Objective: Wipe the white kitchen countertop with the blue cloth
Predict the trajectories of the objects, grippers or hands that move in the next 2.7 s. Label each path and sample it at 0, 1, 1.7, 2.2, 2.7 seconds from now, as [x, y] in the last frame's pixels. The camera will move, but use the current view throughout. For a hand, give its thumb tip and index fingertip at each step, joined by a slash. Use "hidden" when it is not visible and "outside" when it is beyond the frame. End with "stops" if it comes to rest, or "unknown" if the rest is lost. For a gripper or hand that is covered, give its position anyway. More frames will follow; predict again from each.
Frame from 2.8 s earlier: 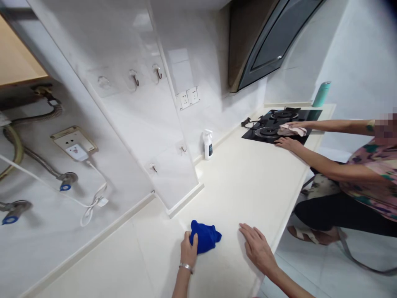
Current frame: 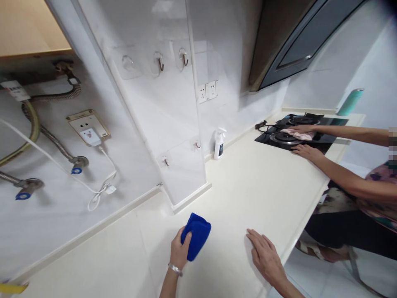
blue cloth: [197, 235] [175, 210] [167, 203] [175, 215] [190, 239]
left hand: [189, 231]/[189, 225] [169, 202]/[168, 203] [166, 192]/[164, 196] [171, 208]/[169, 206] [180, 234]/[181, 227]

